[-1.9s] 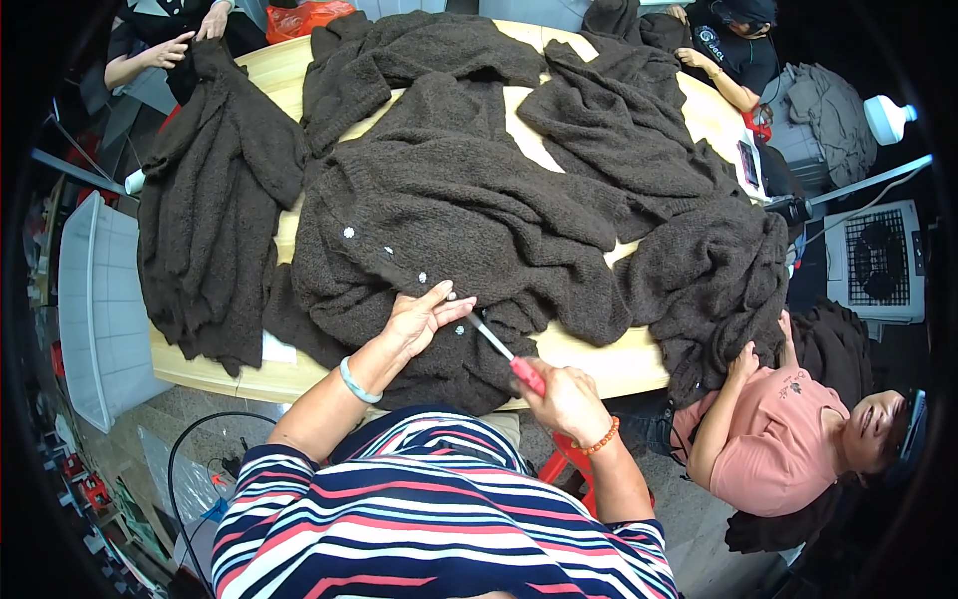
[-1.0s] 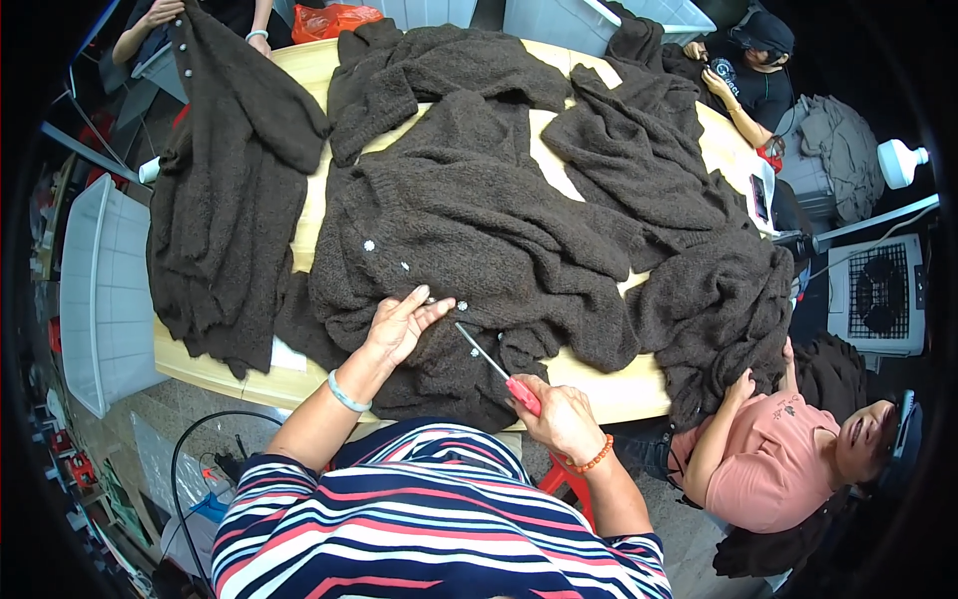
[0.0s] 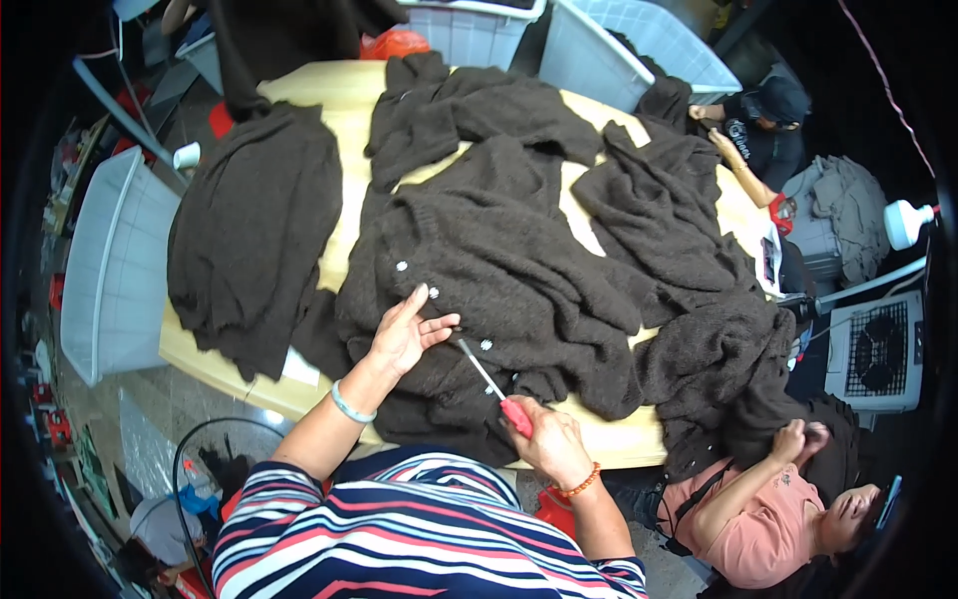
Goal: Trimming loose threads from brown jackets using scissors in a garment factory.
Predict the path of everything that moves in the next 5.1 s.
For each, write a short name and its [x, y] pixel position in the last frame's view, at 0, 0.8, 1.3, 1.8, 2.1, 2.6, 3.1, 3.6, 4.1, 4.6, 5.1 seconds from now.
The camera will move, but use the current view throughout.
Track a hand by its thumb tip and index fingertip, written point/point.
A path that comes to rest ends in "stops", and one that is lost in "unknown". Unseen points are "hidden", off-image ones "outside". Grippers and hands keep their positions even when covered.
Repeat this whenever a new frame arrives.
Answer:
red-handled thread trimming tool: [503, 400] [447, 331] [451, 326] [443, 329] stops
brown knit buttoned jacket: [476, 288] [519, 289] stops
left hand: [418, 289]/[437, 292] [426, 302]/[426, 304] [425, 298]/[427, 301] [424, 293]/[424, 299] [422, 292]/[424, 299] [419, 292]/[419, 294] stops
right hand: [508, 423]/[513, 398] [454, 356]/[460, 335] [454, 352]/[461, 332] [450, 354]/[457, 333] [449, 356]/[457, 334] [445, 370]/[452, 332] stops

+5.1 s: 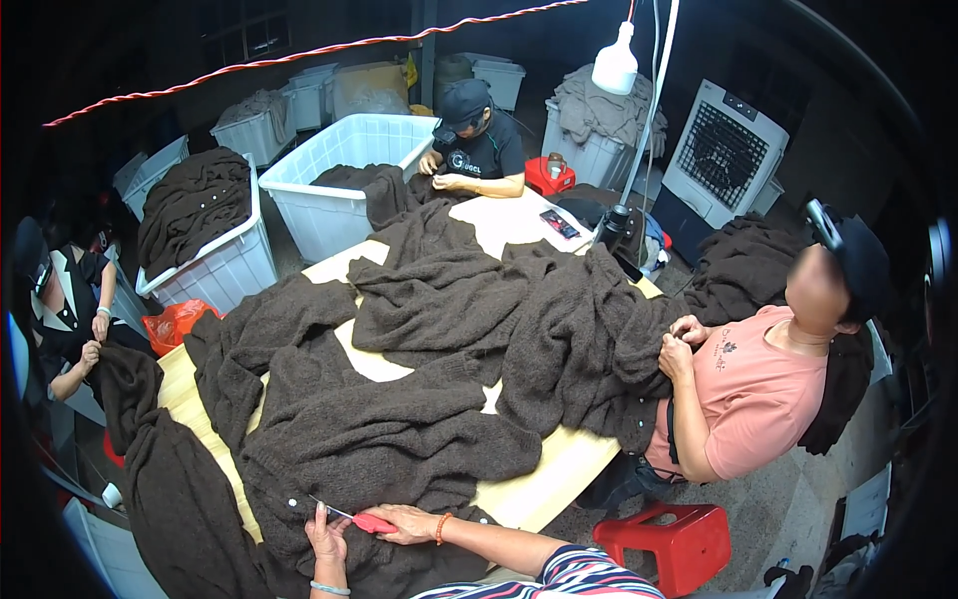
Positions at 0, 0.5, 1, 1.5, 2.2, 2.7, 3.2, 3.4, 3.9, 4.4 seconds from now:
red-handled thread trimming tool: [353, 517] [352, 516] [353, 524] [407, 539] [385, 486] [403, 463] [459, 456] [487, 442] [606, 383] [597, 321]
brown knit buttoned jacket: [377, 448] [376, 449] [374, 464] [351, 480] [369, 453] [368, 437] [368, 441] [379, 450] [433, 456] [458, 457]
left hand: [317, 504]/[319, 503] [316, 502]/[320, 501] [316, 510]/[319, 508] [329, 508]/[337, 505] [372, 519]/[376, 522] [336, 519]/[316, 498] [284, 504]/[264, 464] [290, 511]/[276, 483] [301, 515]/[297, 510] [394, 530]/[465, 427]
right hand: [379, 539]/[361, 513] [380, 536]/[362, 510] [380, 542]/[363, 517] [426, 550]/[409, 529] [404, 515]/[394, 483] [413, 491]/[406, 464] [466, 481]/[462, 454] [495, 470]/[490, 444] [601, 417]/[599, 393] [590, 357]/[588, 337]

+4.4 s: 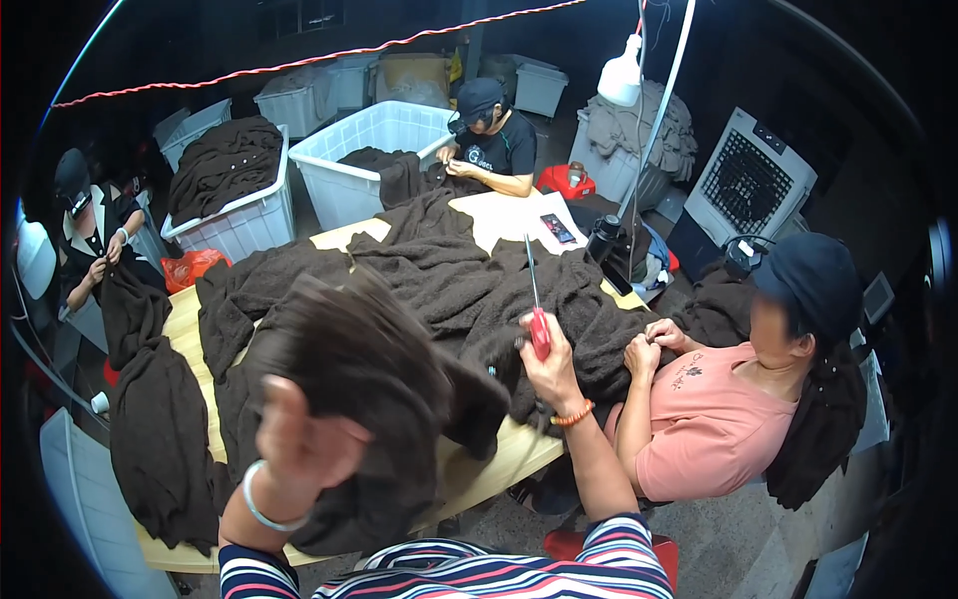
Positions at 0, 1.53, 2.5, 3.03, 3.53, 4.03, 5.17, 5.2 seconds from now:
red-handled thread trimming tool: [537, 307] [434, 394] [377, 426] [365, 431] [356, 437] [356, 430] [374, 448] [377, 445]
brown knit buttoned jacket: [367, 389] [338, 433] stops
left hand: [256, 379]/[326, 325] [316, 402]/[306, 378] [365, 437]/[356, 405] [361, 436]/[354, 406] [303, 420]/[300, 411] [324, 434]/[315, 412] [332, 431]/[325, 408] [332, 431]/[324, 407]
right hand: [526, 341]/[525, 320] [437, 416]/[435, 396] [382, 435]/[385, 426] [376, 443]/[373, 426] [369, 446]/[372, 435] [371, 446]/[363, 422] [394, 464]/[378, 436] [396, 461]/[381, 432]

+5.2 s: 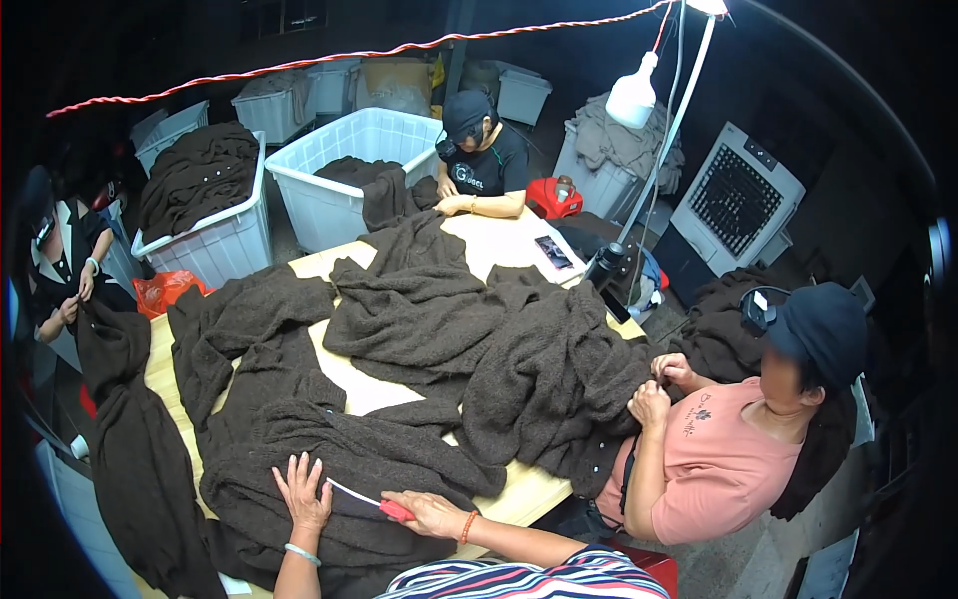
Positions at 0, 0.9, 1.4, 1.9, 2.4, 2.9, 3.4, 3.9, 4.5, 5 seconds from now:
red-handled thread trimming tool: [380, 505] [465, 421] [460, 423] [457, 427] [460, 429] [458, 432] [460, 427] [462, 423] [495, 370] [489, 382]
right hand: [402, 520]/[384, 491] [466, 439]/[469, 418] [461, 441]/[464, 420] [459, 445]/[463, 426] stops

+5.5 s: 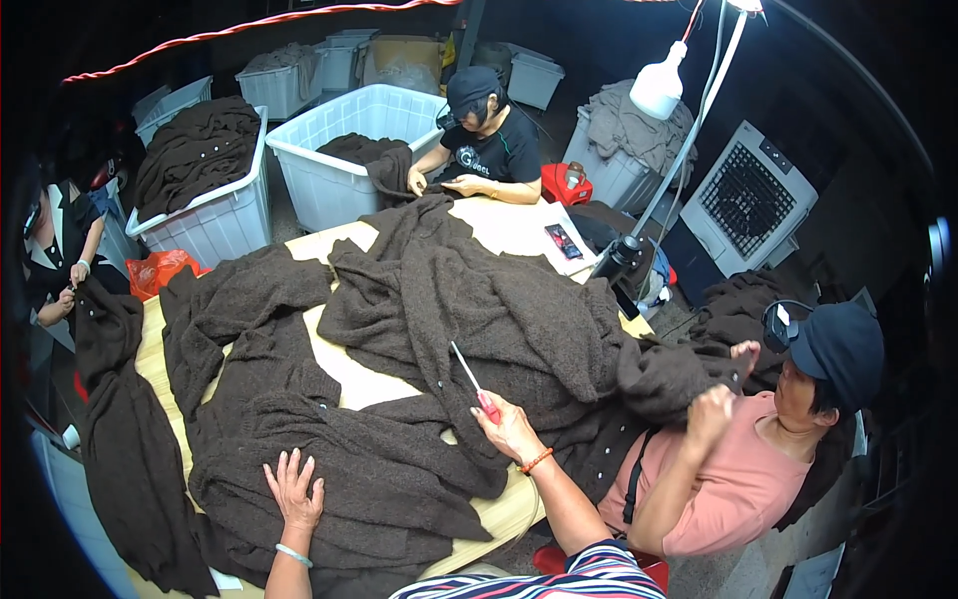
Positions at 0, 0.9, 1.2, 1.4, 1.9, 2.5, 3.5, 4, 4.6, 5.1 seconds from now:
red-handled thread trimming tool: [479, 392] [509, 365] [417, 432] [364, 466] [305, 482] [295, 500] [330, 497] [328, 497] [338, 504] [327, 495]
brown knit buttoned jacket: [329, 482] [329, 482] [329, 482] [322, 492] [302, 498] [284, 488] [303, 493] stops
right hand: [475, 410]/[479, 392] [496, 388]/[495, 374] [421, 457]/[418, 433] [374, 486]/[364, 462] [319, 497]/[320, 479] [311, 509]/[310, 491] [344, 513]/[343, 493] [343, 511]/[341, 491] [354, 518]/[351, 497] [345, 512]/[340, 490]

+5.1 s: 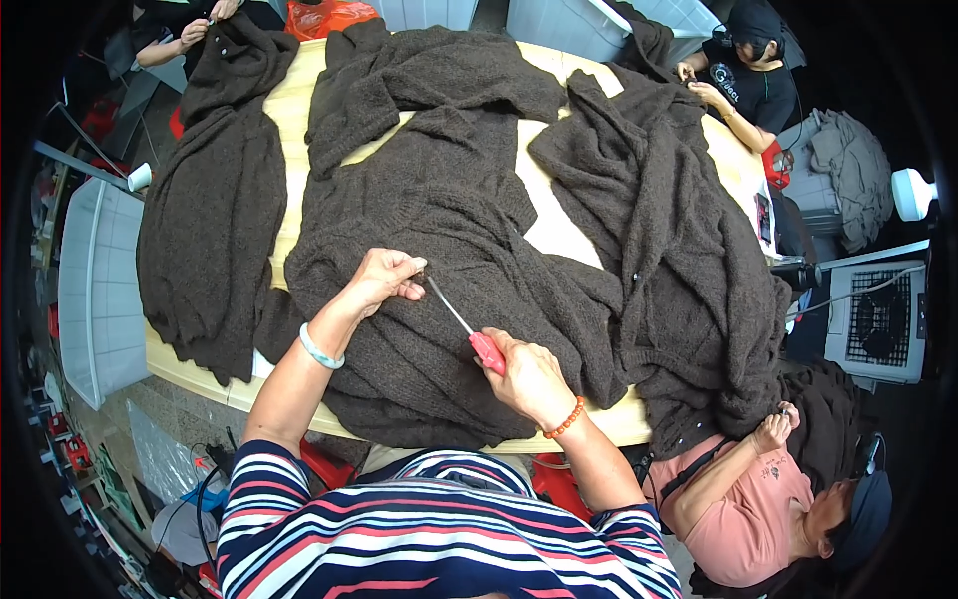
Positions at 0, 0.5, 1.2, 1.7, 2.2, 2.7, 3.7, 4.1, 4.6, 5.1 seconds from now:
red-handled thread trimming tool: [472, 334] [495, 355] [472, 363] [536, 374] [515, 387] [480, 378] [440, 340] [430, 309] [476, 319] [649, 394]
brown knit buttoned jacket: [439, 314] [445, 315] [445, 315] [445, 312] [480, 329] [446, 335] [125, 274] [125, 328] [188, 200] [188, 200]
left hand: [423, 260]/[421, 273] [425, 279]/[430, 266] [382, 256]/[367, 222] [408, 207]/[414, 204] [419, 190]/[425, 181] [310, 359]/[321, 307] unknown
right hand: [484, 362]/[488, 335] [501, 384]/[504, 352] [491, 387]/[486, 355] [533, 395]/[540, 367] [519, 413]/[522, 381] [495, 401]/[494, 378] [440, 362]/[442, 331] [429, 336]/[436, 308] [476, 344]/[491, 313] [634, 397]/[653, 382]

